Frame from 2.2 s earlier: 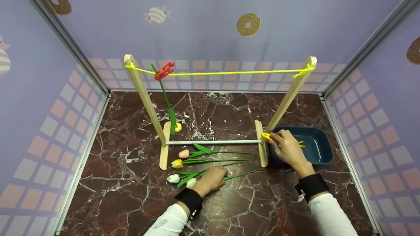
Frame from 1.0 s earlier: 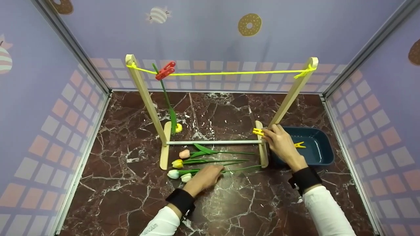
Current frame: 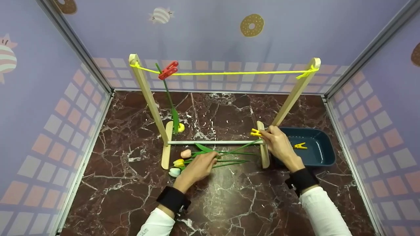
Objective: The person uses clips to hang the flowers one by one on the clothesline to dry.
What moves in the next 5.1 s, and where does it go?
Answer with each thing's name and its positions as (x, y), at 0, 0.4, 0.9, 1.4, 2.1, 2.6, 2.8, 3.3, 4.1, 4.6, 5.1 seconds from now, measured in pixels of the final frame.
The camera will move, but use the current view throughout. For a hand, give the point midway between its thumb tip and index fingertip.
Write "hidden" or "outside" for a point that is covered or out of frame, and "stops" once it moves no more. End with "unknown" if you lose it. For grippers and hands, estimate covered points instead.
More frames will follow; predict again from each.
yellow clothespin: (257, 133) (254, 134) (252, 134) (250, 134) (248, 134) (246, 133) (244, 131) (238, 123) (228, 107) (219, 92) (210, 73)
cream-white tulip: (214, 157) (210, 149) (202, 138) (197, 131) (191, 120) (187, 116) stops
left hand: (216, 156) (214, 147) (205, 134) (200, 125) (193, 115) (189, 113) stops
right hand: (258, 131) (256, 131) (253, 132) (251, 132) (249, 133) (248, 130) (246, 129) (240, 121) (231, 105) (223, 89) (214, 70)

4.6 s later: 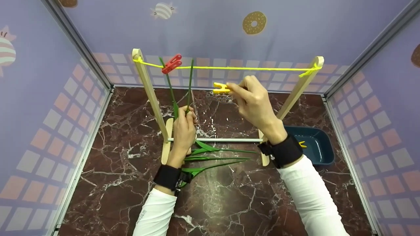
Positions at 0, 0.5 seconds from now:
yellow clothespin: (222, 88) (213, 69)
right hand: (226, 86) (218, 66)

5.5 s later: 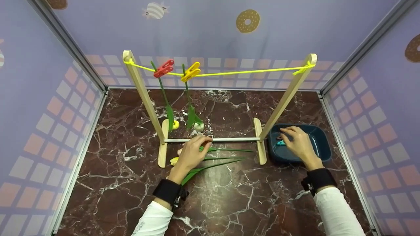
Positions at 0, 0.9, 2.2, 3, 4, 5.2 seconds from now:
turquoise clothespin: (281, 143) (281, 143) (282, 145) (285, 144) (279, 135) (257, 127)
left hand: (210, 140) (211, 152) (209, 159) (207, 162) (205, 164) (204, 164)
right hand: (278, 130) (277, 142) (281, 143) (284, 142) (279, 133) (258, 125)

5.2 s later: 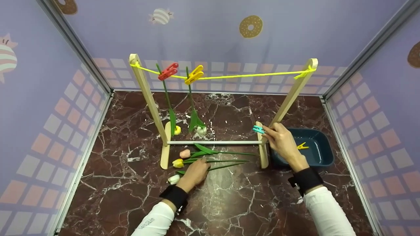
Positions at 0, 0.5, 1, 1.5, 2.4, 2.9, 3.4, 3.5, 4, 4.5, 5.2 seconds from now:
bluish-white tulip: (205, 170) (206, 170) (207, 168) (210, 163) (210, 144) (206, 131) (206, 124) (206, 123) (207, 116) (206, 114) (206, 112)
turquoise clothespin: (259, 130) (257, 128) (256, 127) (256, 127) (253, 126) (251, 127) (250, 128) (250, 128) (249, 128) (249, 127) (248, 121)
left hand: (206, 166) (206, 166) (208, 166) (210, 161) (212, 140) (210, 128) (210, 121) (210, 119) (209, 113) stops
right hand: (260, 128) (258, 126) (258, 126) (257, 126) (255, 124) (253, 126) (251, 126) (251, 126) (251, 126) (251, 126) (250, 119)

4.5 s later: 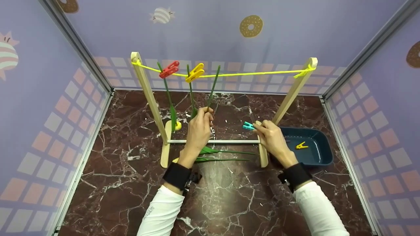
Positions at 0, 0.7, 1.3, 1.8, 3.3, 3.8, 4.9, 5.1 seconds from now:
turquoise clothespin: (249, 126) (248, 120) (242, 106) (237, 91) (218, 75) (216, 79) stops
right hand: (251, 124) (250, 117) (246, 103) (241, 88) (221, 70) (218, 73) (220, 74) (223, 75)

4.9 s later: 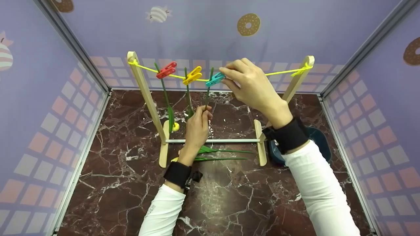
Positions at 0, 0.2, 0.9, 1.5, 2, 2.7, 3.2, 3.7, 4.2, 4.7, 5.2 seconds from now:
left hand: (207, 107) (207, 107) (208, 109) (207, 117) (209, 127) (210, 139) (211, 143) (210, 147) (212, 151) stops
right hand: (218, 73) (220, 74) (229, 99) (239, 118) (255, 127) (271, 132) (279, 133) (286, 139) (289, 141) (291, 143) (297, 144)

